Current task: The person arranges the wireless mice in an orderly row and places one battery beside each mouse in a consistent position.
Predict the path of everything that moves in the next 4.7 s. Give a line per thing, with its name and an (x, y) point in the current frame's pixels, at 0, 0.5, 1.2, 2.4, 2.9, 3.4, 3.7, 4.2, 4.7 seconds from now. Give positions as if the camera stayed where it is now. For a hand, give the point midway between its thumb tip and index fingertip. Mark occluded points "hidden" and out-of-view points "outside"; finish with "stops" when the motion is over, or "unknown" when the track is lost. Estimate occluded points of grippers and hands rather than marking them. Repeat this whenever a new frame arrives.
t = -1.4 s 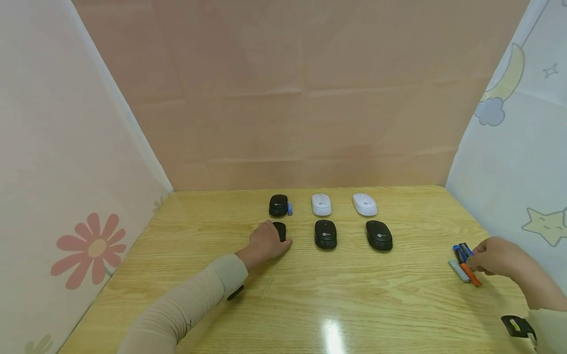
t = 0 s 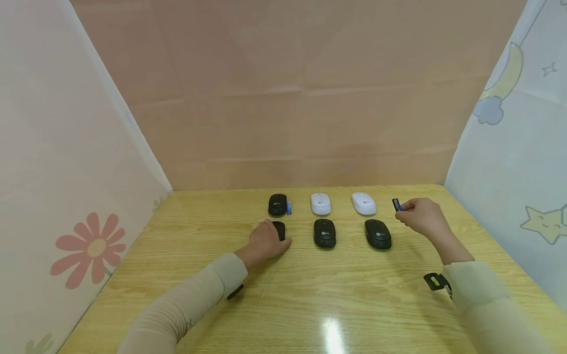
dark blue and black battery: (397, 206) (372, 198) (349, 196) (336, 203) (333, 205) stops
right hand: (406, 215) (380, 208) (357, 207) (345, 213) stops

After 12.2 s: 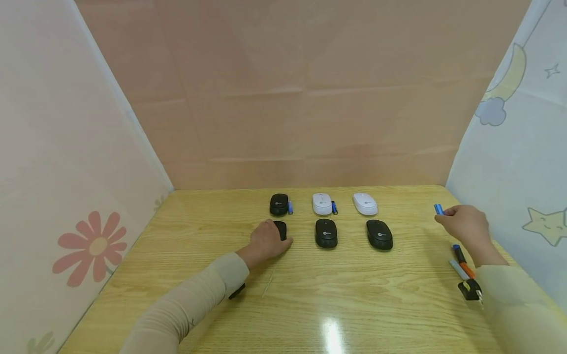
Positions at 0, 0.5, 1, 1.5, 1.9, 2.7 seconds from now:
light blue battery: (439, 210) (422, 206) (406, 203) (392, 201) (387, 203) hidden
right hand: (450, 221) (432, 214) (416, 210) (403, 210) (399, 214) unknown

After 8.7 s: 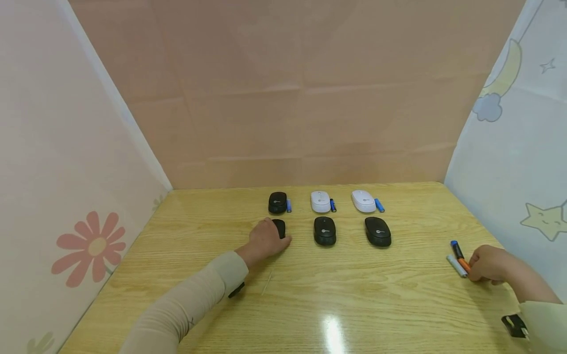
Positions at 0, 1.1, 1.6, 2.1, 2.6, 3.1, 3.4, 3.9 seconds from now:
orange battery: hidden hidden hidden (436, 238) (390, 228) (357, 224) (343, 224) (320, 223)

